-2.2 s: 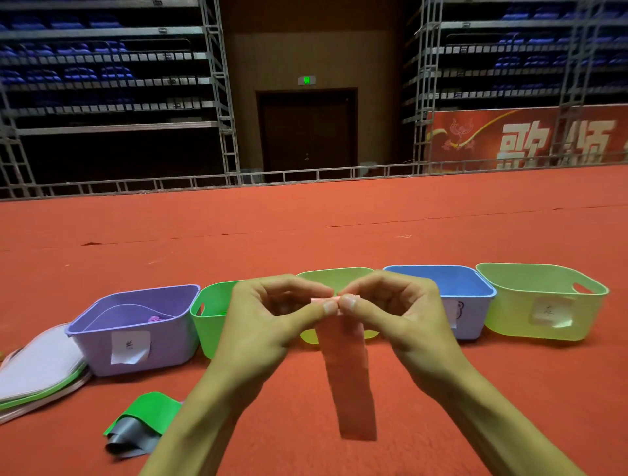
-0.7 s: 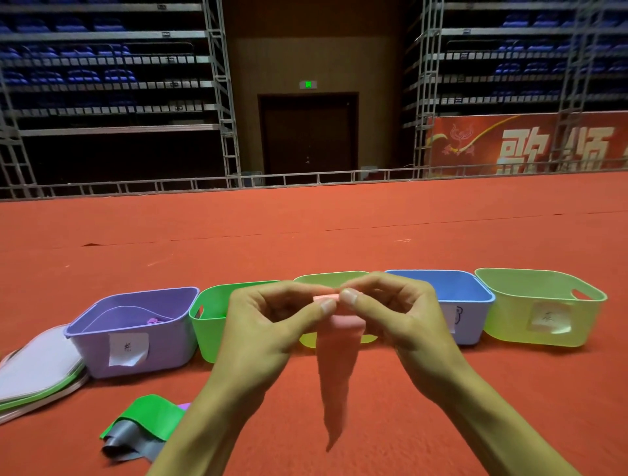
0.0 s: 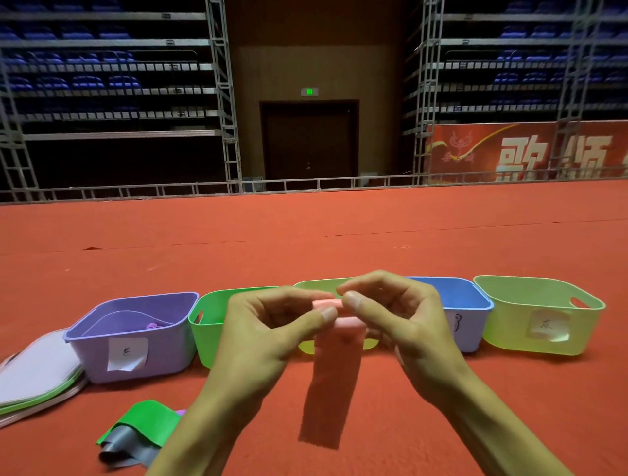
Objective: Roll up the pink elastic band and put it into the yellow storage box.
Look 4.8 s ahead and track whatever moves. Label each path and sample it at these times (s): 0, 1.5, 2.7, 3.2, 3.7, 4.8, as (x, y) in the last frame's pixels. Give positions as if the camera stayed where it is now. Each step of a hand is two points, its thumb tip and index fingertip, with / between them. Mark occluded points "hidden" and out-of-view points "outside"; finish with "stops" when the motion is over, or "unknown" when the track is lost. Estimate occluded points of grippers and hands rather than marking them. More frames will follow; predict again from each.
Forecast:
pink elastic band: (334, 368) (346, 376) (349, 352) (352, 349) (348, 344) (347, 337)
left hand: (331, 314)/(335, 301) (333, 324)/(336, 308) (334, 311)/(345, 314) (341, 323)/(337, 294) (332, 317)/(337, 301) (350, 344)/(339, 308)
right hand: (345, 297)/(341, 296) (343, 316)/(340, 306) (349, 319)/(345, 306) (351, 307)/(338, 302) (345, 325)/(340, 303) (349, 317)/(346, 312)

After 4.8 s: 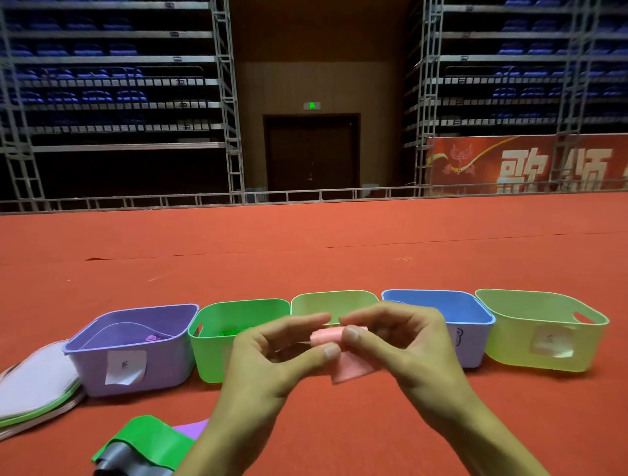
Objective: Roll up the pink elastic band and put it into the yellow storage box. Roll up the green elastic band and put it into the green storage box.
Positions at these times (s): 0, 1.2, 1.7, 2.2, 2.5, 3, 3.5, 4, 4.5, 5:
pink elastic band: (345, 353) (327, 344) (322, 359) (315, 337) (329, 303) (323, 320) hidden hidden hidden hidden
green elastic band: (149, 437) (149, 437) (149, 437) (149, 437) (149, 437) (149, 437) (149, 437) (206, 416) (293, 376) (323, 355)
left hand: (348, 361)/(338, 324) (337, 359)/(328, 336) (331, 378)/(310, 348) (312, 364)/(287, 353) (322, 419)/(300, 424) (321, 417)/(299, 431) (207, 409)/(202, 419) (228, 452)/(229, 409) (255, 428)/(253, 426) (246, 403)/(243, 395)
right hand: (347, 333)/(344, 328) (334, 363)/(332, 330) (327, 370)/(333, 358) (319, 333)/(323, 342) (330, 307)/(332, 306) (323, 331)/(328, 323) (237, 398)/(255, 409) (207, 426)/(216, 415) (344, 330)/(346, 332) (425, 324)/(421, 327)

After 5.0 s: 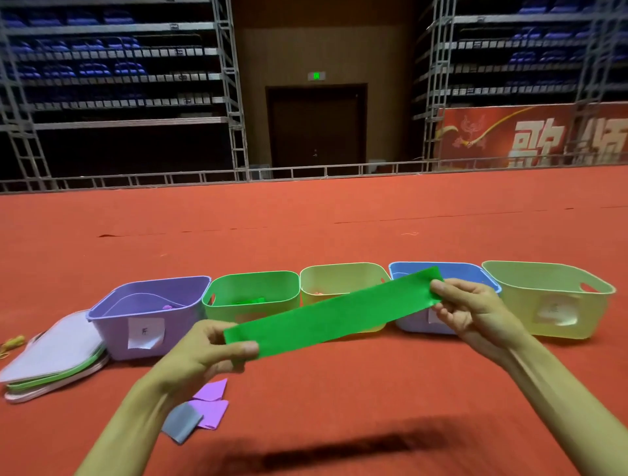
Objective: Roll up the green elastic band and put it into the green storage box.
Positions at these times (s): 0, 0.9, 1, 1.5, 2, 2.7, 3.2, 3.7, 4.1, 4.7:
green elastic band: (334, 316) (363, 375) (358, 372) (353, 376) (355, 371) (360, 374) (369, 372) (357, 371) (362, 365) (370, 378)
left hand: (263, 358)/(259, 353) (351, 311)/(344, 307) (351, 302)/(344, 302) (347, 285)/(354, 292) (346, 294)/(346, 287) (349, 297)/(350, 288) (366, 287)/(361, 293) (358, 298)/(363, 300) (363, 298)/(361, 305) (362, 306)/(362, 304)
right hand: (433, 287)/(428, 291) (353, 310)/(354, 313) (360, 299)/(361, 295) (361, 293)/(352, 281) (363, 294)/(358, 286) (369, 294)/(363, 285) (366, 297)/(363, 286) (365, 295)/(360, 291) (372, 298)/(363, 295) (365, 302)/(367, 307)

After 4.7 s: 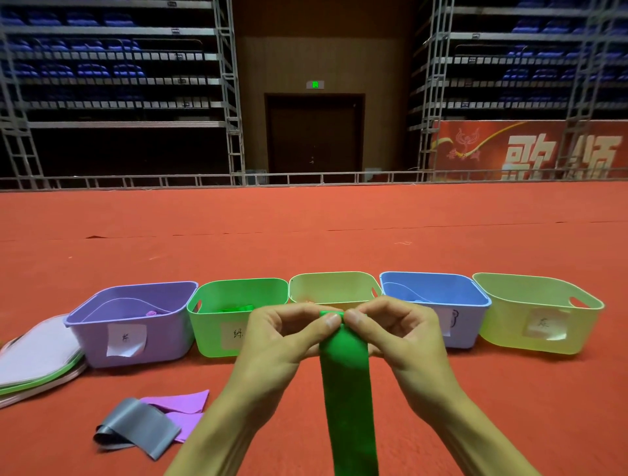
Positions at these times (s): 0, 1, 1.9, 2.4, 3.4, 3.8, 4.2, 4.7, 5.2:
green elastic band: (350, 398) (349, 400) (346, 382) (357, 392) (333, 382) (342, 368) (335, 381) (331, 394) (344, 387)
left hand: (344, 321)/(345, 318) (350, 330)/(345, 329) (350, 331)/(345, 326) (348, 331)/(347, 317) (339, 335)/(340, 321) (351, 325)/(343, 320) (342, 330)/(335, 322) (337, 338)/(337, 325) (353, 358)/(340, 325)
right hand: (347, 317)/(349, 322) (352, 330)/(357, 325) (354, 332)/(354, 320) (357, 328)/(355, 320) (349, 336)/(347, 318) (353, 328)/(346, 319) (351, 325)/(347, 316) (357, 339)/(355, 323) (361, 335)/(355, 333)

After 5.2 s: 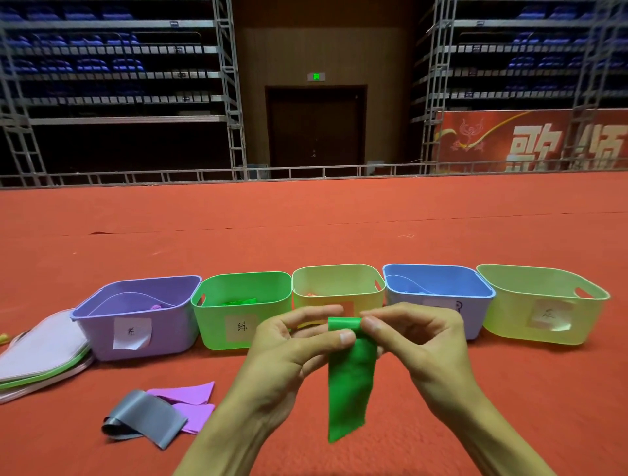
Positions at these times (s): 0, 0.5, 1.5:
green elastic band: (350, 376) (340, 362) (333, 351)
left hand: (359, 348)/(346, 316) (350, 343)/(341, 324) (329, 344)/(324, 322)
right hand: (367, 325)/(361, 324) (358, 325)/(354, 316) (357, 335)/(348, 335)

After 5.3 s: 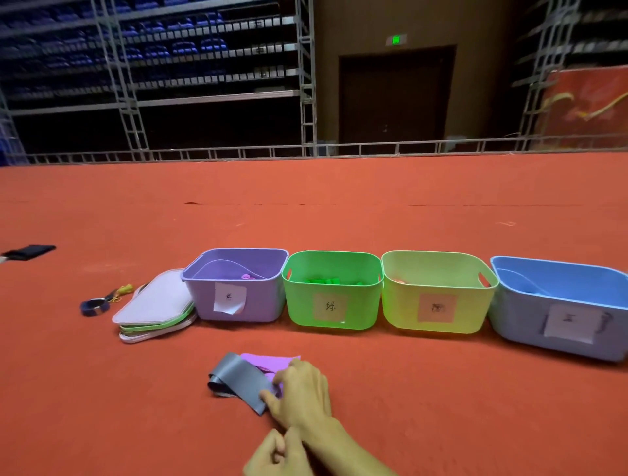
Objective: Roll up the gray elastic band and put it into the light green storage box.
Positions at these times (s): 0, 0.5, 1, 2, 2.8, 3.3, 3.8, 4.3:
gray elastic band: (240, 381) (334, 382) (505, 384) (521, 399) (516, 403) (524, 421) (528, 408) (522, 415)

